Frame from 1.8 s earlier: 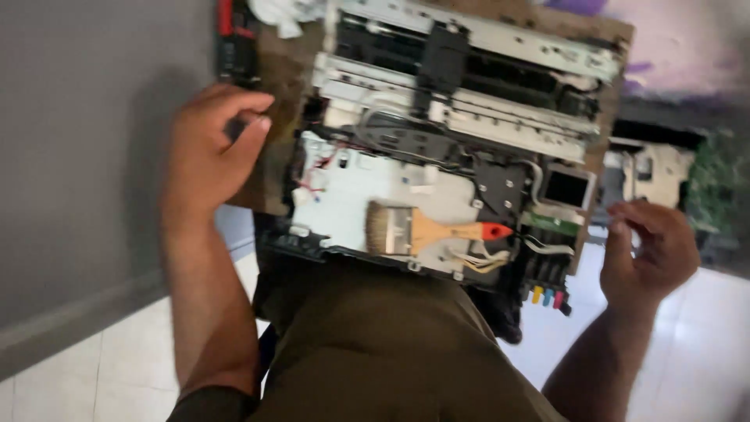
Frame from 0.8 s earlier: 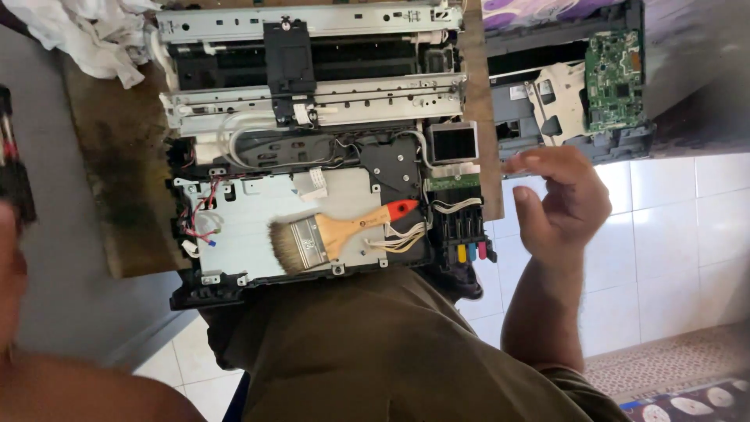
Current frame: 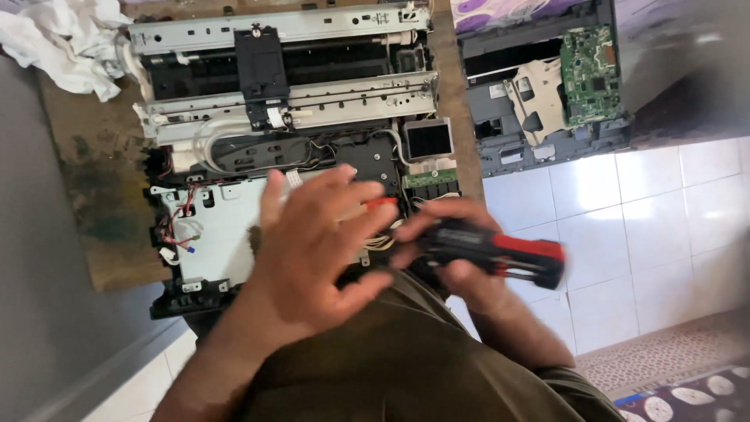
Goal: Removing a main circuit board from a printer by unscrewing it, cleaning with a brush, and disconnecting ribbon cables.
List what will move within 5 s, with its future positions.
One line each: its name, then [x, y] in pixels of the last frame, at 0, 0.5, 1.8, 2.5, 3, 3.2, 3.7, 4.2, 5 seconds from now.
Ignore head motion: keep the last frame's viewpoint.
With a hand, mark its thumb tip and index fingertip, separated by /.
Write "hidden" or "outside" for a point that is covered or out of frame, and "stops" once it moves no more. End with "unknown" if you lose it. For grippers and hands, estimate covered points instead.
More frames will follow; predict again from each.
red and black multi-bit screwdriver: [486, 252] [494, 202] [487, 212] [519, 116] [493, 103] [499, 98] [506, 86] [511, 79] [519, 79]
left hand: [392, 277]/[387, 211] [313, 240]/[307, 215] [380, 176]/[373, 166] [369, 173]/[360, 167] [384, 158]/[381, 164] [378, 159]/[381, 177] [370, 156]/[377, 172] [384, 157]/[377, 168] [358, 166]/[368, 184]
right hand: [456, 268]/[431, 210] [439, 190]/[451, 165] [434, 211]/[436, 173] [466, 112]/[472, 100] [436, 109]/[439, 102] [445, 103]/[443, 103] [456, 91]/[453, 95] [464, 84]/[457, 88] [490, 73]/[474, 85]

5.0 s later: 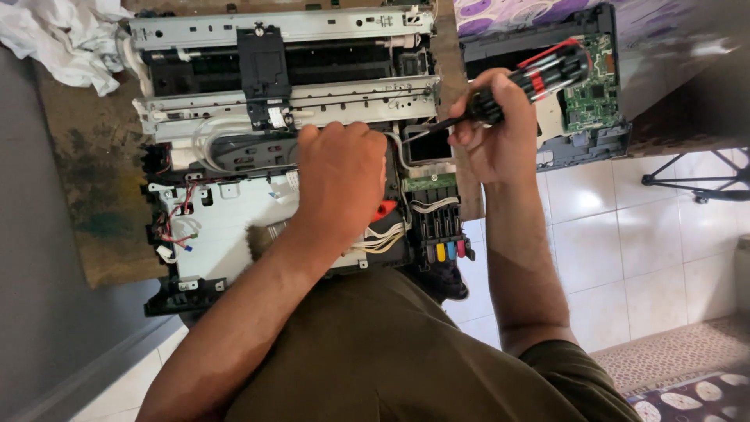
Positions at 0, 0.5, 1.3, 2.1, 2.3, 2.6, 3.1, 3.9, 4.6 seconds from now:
red and black multi-bit screwdriver: [525, 87] [551, 111] [564, 120] [581, 123] [592, 126] [586, 126] [582, 129] [393, 133] [80, 126]
left hand: [361, 168]/[371, 187] [360, 166]/[362, 161] [384, 179]/[384, 164] [376, 184]/[370, 182] [371, 181]/[373, 174] [341, 167]/[360, 160] [327, 165]/[355, 184] [346, 212]/[338, 145] [90, 168]/[96, 185]
right hand: [496, 80]/[479, 91] [539, 101]/[509, 100] [546, 110]/[521, 107] [566, 112]/[538, 106] [577, 115]/[548, 109] [560, 115]/[531, 113] [556, 120]/[528, 118] [335, 192]/[326, 160] [502, 171]/[486, 158]

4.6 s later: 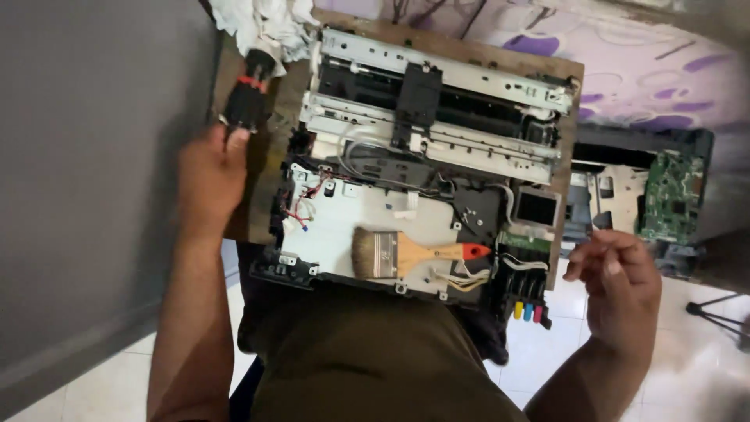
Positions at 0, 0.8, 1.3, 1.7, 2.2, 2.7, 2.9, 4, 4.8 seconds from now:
wooden paintbrush with red tip: [412, 253] [412, 253] [412, 253] [409, 251] [472, 259] [481, 266] [458, 263] stops
left hand: [242, 132]/[234, 146] [239, 136]/[227, 122] [247, 135]/[240, 119] [254, 142]/[229, 112] [253, 145]/[229, 113] [249, 107]/[234, 77] [317, 103]/[299, 46] [391, 117]/[418, 55] [376, 126]/[403, 57]
right hand: [610, 256]/[595, 239] [610, 245]/[611, 231] [469, 275]/[467, 266] [446, 267]/[424, 242] [507, 288]/[512, 262] [519, 286]/[512, 276] [496, 278]/[490, 267] [447, 189]/[436, 139] [442, 143]/[461, 151]

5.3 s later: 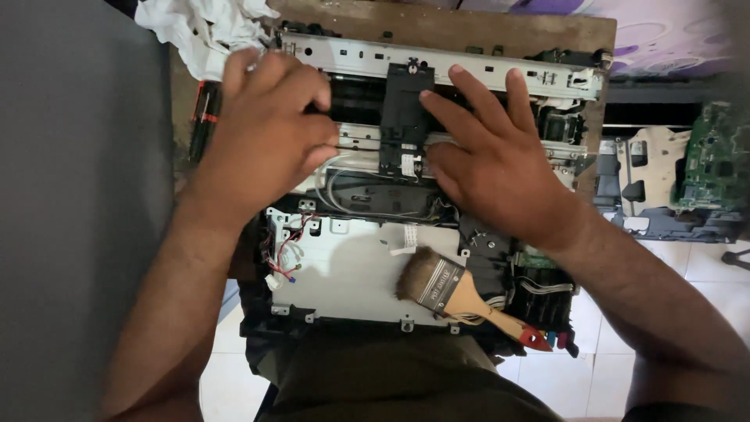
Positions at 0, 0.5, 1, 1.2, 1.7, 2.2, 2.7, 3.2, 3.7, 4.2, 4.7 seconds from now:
left hand: [335, 159]/[328, 140] [336, 144]/[327, 148] [326, 138]/[313, 146] [337, 148]/[326, 134] [293, 150]/[301, 145] [186, 136]/[186, 116] [190, 156]/[191, 135] [179, 168]/[182, 148] [193, 160]/[198, 140] [265, 153]/[252, 114] [285, 160]/[274, 132]
right hand: [428, 160]/[445, 170] [440, 147]/[454, 165] [439, 142]/[455, 159] [441, 145]/[453, 158] [443, 154]/[454, 159] [522, 191]/[531, 169] [632, 182]/[648, 183] [483, 174]/[493, 156] [502, 167]/[505, 162] [594, 147]/[591, 147] [604, 145]/[602, 148]

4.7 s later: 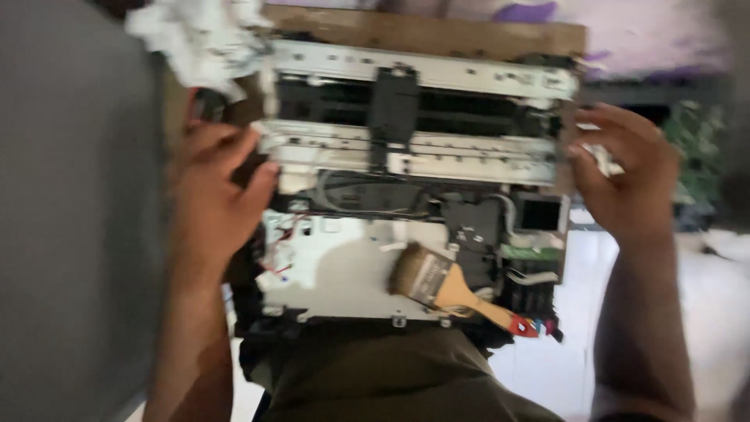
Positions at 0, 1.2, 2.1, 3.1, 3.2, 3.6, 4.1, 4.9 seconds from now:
left hand: [271, 165]/[259, 138] [276, 177]/[260, 142] [273, 174]/[263, 141] [266, 171]/[259, 143] [267, 173]/[261, 148] [263, 170]/[257, 147] [263, 171]/[259, 144] [245, 179]/[233, 131]
right hand: [573, 144]/[572, 146] [580, 153]/[580, 151] [576, 152]/[580, 156] [583, 153]/[580, 167] [578, 160]/[580, 176] [578, 154]/[580, 163] [573, 155]/[577, 165] [602, 234]/[605, 242]

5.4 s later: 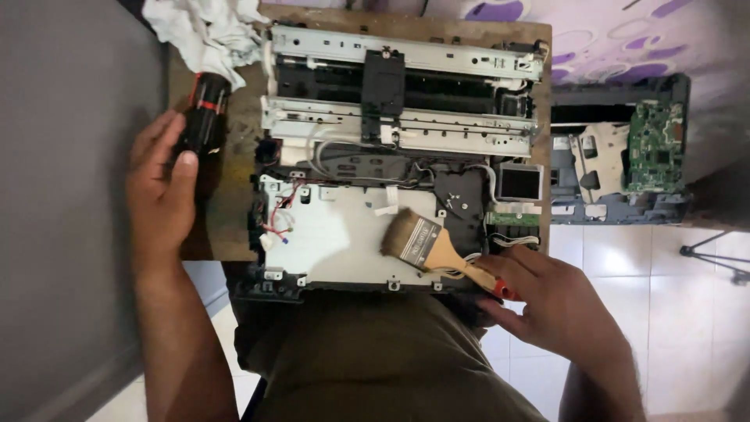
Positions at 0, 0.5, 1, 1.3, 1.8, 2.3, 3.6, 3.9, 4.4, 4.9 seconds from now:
wooden paintbrush with red tip: [444, 252] [471, 271] [489, 258] [522, 266] [530, 264] [548, 258] [477, 138] [526, 153] [600, 230] [578, 222]
crumpled white cloth: [207, 33] [207, 33] [207, 33] [207, 33] outside [225, 3] [210, 23] stops
left hand: [187, 152]/[180, 120] [215, 159]/[181, 115] [207, 161]/[183, 119] [199, 147]/[184, 112] [204, 15]/[204, 5] [213, 28]/[204, 7] [244, 158]/[193, 108] [244, 158]/[194, 105] [239, 131]/[179, 68] [302, 125]/[264, 20]
right hand: [481, 303]/[480, 264] [515, 299]/[532, 274] [489, 270]/[503, 252] [524, 270]/[539, 258] [535, 267]/[547, 253] [553, 262]/[564, 248] [484, 147]/[479, 141] [536, 166]/[536, 149] [631, 241]/[625, 231] [627, 241]/[617, 225]

